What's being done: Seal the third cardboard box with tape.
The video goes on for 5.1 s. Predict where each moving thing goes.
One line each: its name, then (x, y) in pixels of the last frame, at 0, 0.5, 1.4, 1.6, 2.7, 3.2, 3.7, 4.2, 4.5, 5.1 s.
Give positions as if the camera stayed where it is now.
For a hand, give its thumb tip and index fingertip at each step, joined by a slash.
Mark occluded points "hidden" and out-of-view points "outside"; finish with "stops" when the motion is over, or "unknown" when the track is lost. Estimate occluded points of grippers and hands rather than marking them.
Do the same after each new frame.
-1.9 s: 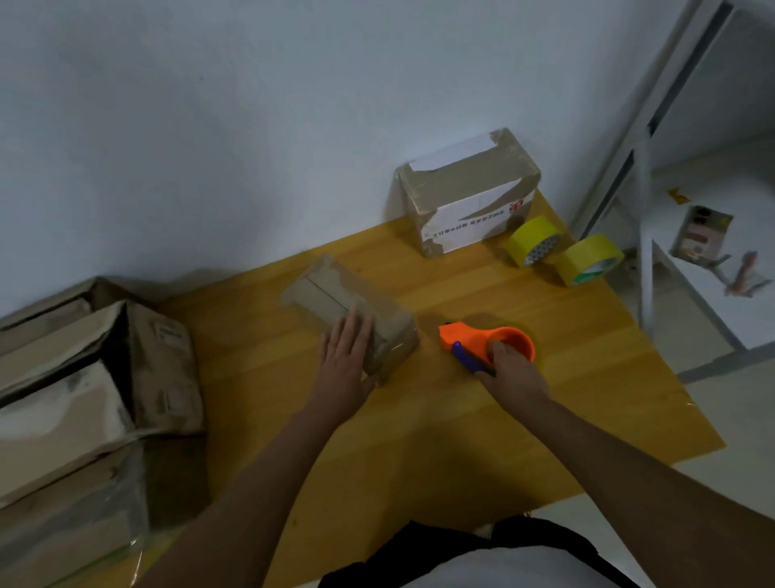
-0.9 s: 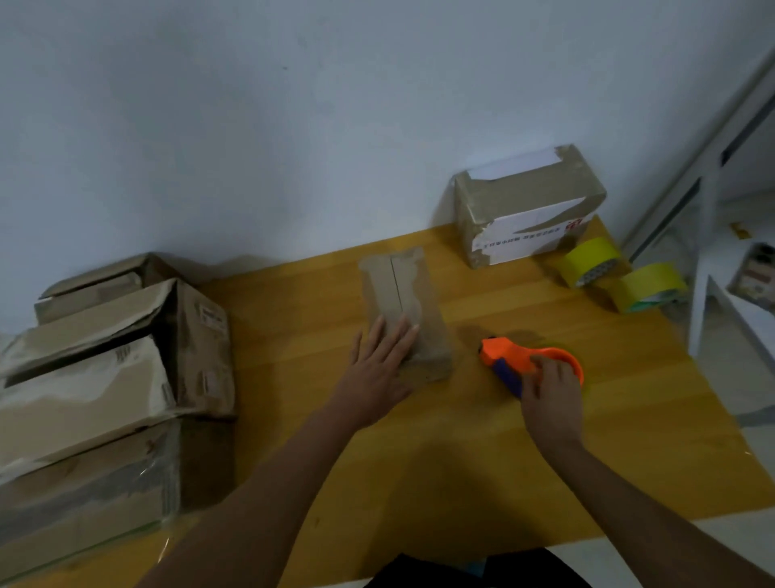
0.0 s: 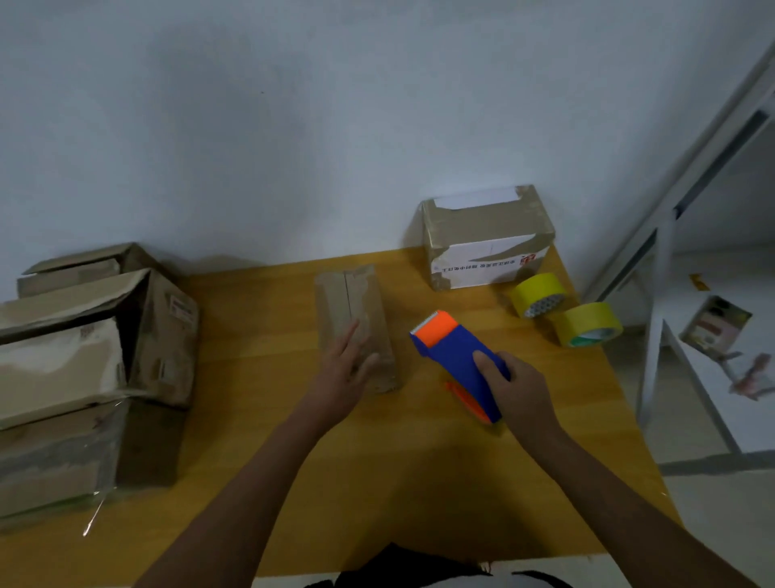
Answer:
small brown cardboard box: (355, 327) (355, 327) (355, 327) (355, 327) (355, 327) (355, 327) (355, 327) (351, 313) stops
orange and blue tape dispenser: (460, 366) (404, 363) (424, 368) (431, 373) (475, 351) (460, 355) (456, 355) (461, 352) (482, 354) (489, 322)
left hand: (377, 350)/(371, 328) (352, 325)/(360, 335) (290, 331)/(296, 338) (303, 353)/(297, 366) (330, 366)/(308, 377) (320, 349)/(301, 359) (329, 328)/(297, 300) (377, 340)/(378, 306) stops
right hand: (474, 354)/(494, 387) (414, 335)/(432, 369) (419, 346)/(451, 367) (422, 355)/(457, 370) (467, 336)/(489, 346) (459, 342)/(480, 356) (455, 342)/(474, 357) (460, 342)/(477, 355) (483, 344)/(505, 355) (492, 309)/(515, 330)

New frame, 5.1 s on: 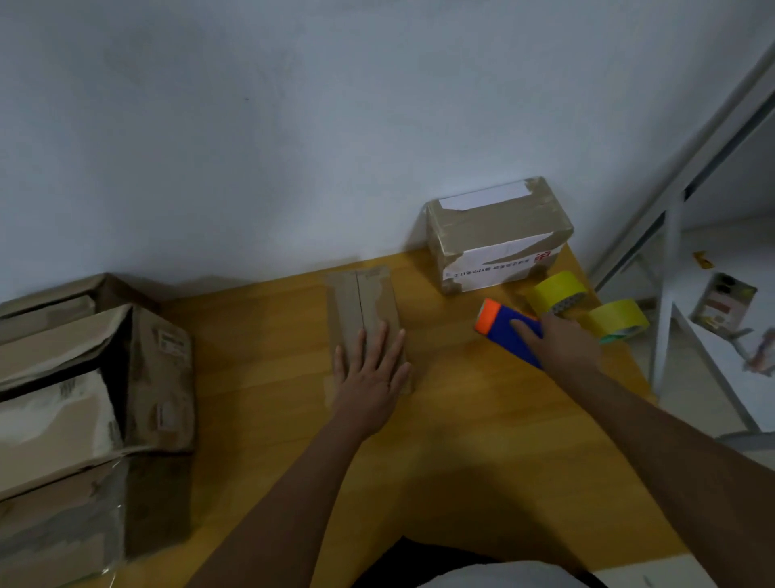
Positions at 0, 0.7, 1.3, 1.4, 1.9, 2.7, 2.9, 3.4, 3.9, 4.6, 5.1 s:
orange and blue tape dispenser: (518, 336) (493, 375) stops
left hand: (406, 369)/(399, 330) (399, 359)/(400, 328) (391, 364)/(394, 329) (393, 377)/(394, 336) (405, 395)/(398, 334) (409, 388)/(402, 335) (408, 390)/(401, 337) (403, 393)/(398, 335) (301, 362)/(310, 367) (318, 387)/(320, 398) (328, 366)/(333, 369)
right hand: (519, 320)/(545, 341) (428, 378)/(418, 358) (448, 377)/(442, 365) (450, 377)/(447, 368) (444, 362)/(452, 374) (409, 354)/(413, 361) (406, 372)/(412, 346) (403, 382)/(414, 369) (388, 383)/(391, 376) (343, 390)/(368, 367) (339, 387)/(365, 367)

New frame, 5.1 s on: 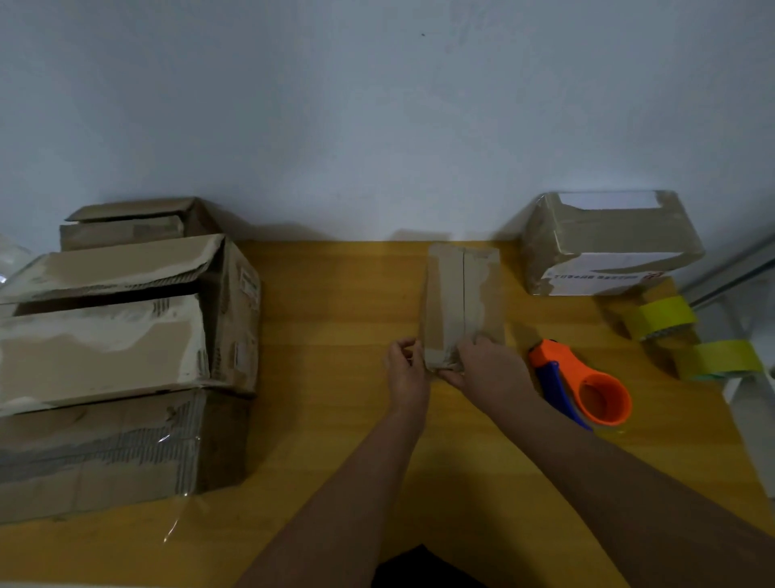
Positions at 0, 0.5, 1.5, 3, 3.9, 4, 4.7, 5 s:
small brown cardboard box: (463, 308) (465, 308) (466, 307) (431, 355) (463, 323) stops
orange and blue tape dispenser: (578, 383) (578, 383) (578, 383) (578, 383) (575, 382) (577, 381) (581, 370) (557, 379)
left hand: (414, 340)/(415, 344) (423, 355)/(419, 348) (425, 367)/(426, 348) (461, 446)/(445, 366) (473, 390)/(475, 332) (471, 392)/(473, 333) (472, 350)/(470, 325) (472, 323)/(488, 349)
right hand: (433, 364)/(459, 349) (436, 362)/(459, 351) (439, 362)/(460, 345) (486, 393)/(492, 373) (560, 432)/(576, 415) (566, 422)/(578, 410) (615, 350)/(621, 389) (583, 362)/(601, 396)

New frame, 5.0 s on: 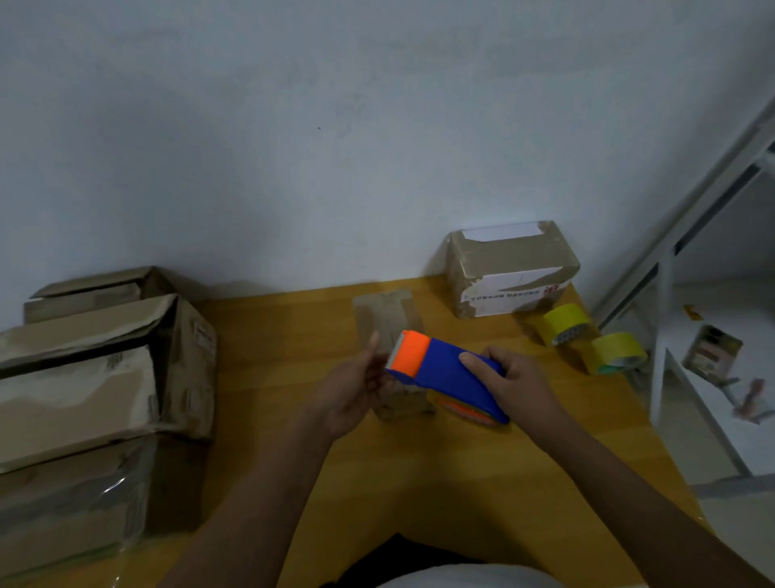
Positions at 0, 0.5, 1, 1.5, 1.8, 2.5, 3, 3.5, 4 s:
orange and blue tape dispenser: (449, 375) (453, 390) (462, 383) (470, 372) (484, 378) (507, 380) (505, 373) (501, 372) (488, 378)
left hand: (382, 340)/(398, 359) (391, 367)/(398, 370) (399, 358)/(405, 362) (399, 352)/(405, 359) (367, 358)/(369, 362) (355, 386)/(347, 400) (369, 388)/(352, 402) (374, 388)/(354, 404) (366, 381)/(346, 392)
right hand: (463, 356)/(483, 382) (462, 370)/(479, 393) (473, 360)/(492, 391) (472, 352)/(491, 372) (481, 358)/(501, 375) (501, 355)/(519, 372) (495, 351)/(515, 365) (489, 350)/(509, 363) (481, 359)/(505, 373)

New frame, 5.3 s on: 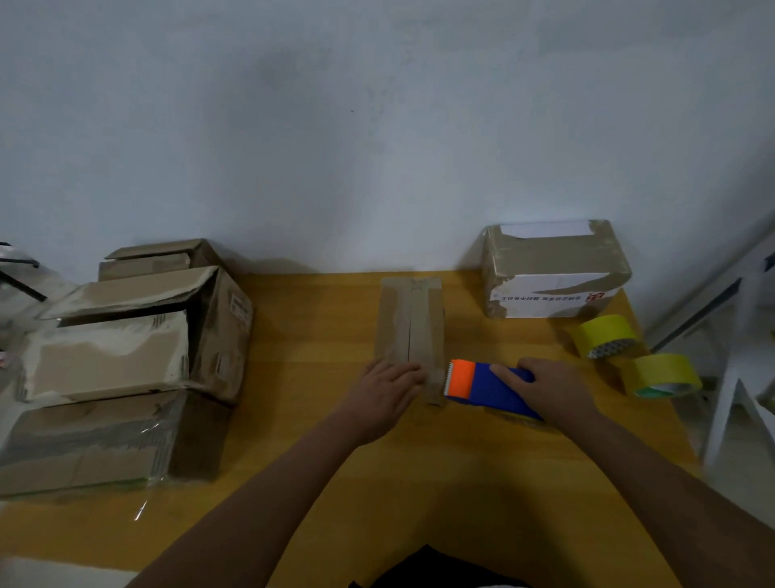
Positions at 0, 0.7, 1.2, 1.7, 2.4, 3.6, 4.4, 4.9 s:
orange and blue tape dispenser: (499, 388) (513, 394) (529, 394) (547, 405) (524, 387) (530, 400) stops
left hand: (419, 386)/(425, 367) (441, 357)/(447, 327) (443, 357)/(450, 327) (448, 357)/(454, 328) (449, 356)/(454, 327) (415, 351)/(427, 342) (407, 385)/(426, 366) (423, 409)/(424, 378)
right hand: (495, 366)/(521, 390) (511, 373)/(533, 394) (523, 375)/(553, 395) (542, 386)/(568, 406) (510, 367)/(540, 380) (484, 377)/(468, 383) (478, 389)/(471, 398) (478, 397)/(474, 407)

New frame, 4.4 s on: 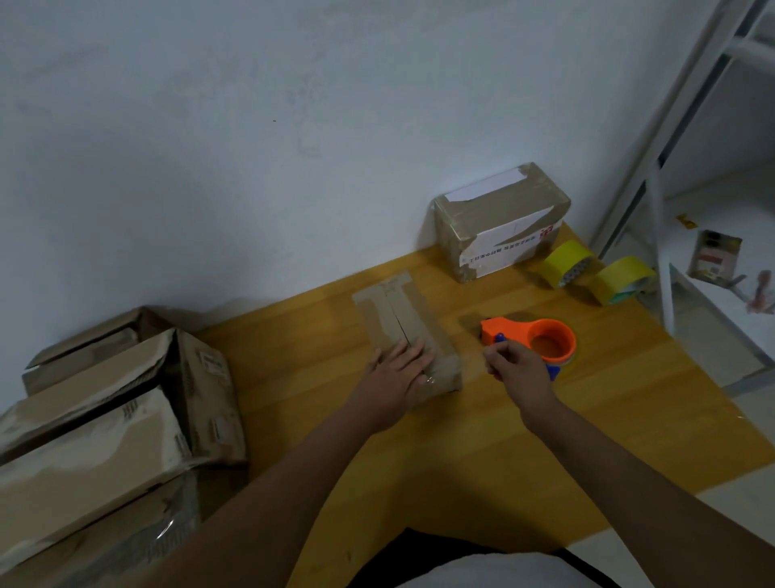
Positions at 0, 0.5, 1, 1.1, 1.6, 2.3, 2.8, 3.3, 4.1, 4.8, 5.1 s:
left hand: (423, 373)/(432, 348) (448, 389)/(434, 360) (467, 385)/(435, 345) (470, 379)/(438, 345) (470, 383)/(444, 341) (463, 385)/(439, 343) (457, 393)/(439, 344) (457, 398)/(441, 342) (372, 403)/(387, 411) (370, 402)/(376, 412) (375, 388)/(382, 396)
right hand: (488, 350)/(485, 361) (490, 358)/(490, 368) (488, 356)/(491, 367) (488, 353)/(495, 365) (475, 351)/(480, 358) (460, 369)/(462, 364) (458, 377)/(469, 364) (451, 382)/(457, 368) (404, 405)/(416, 380) (393, 406)/(411, 378) (394, 407)/(408, 377)

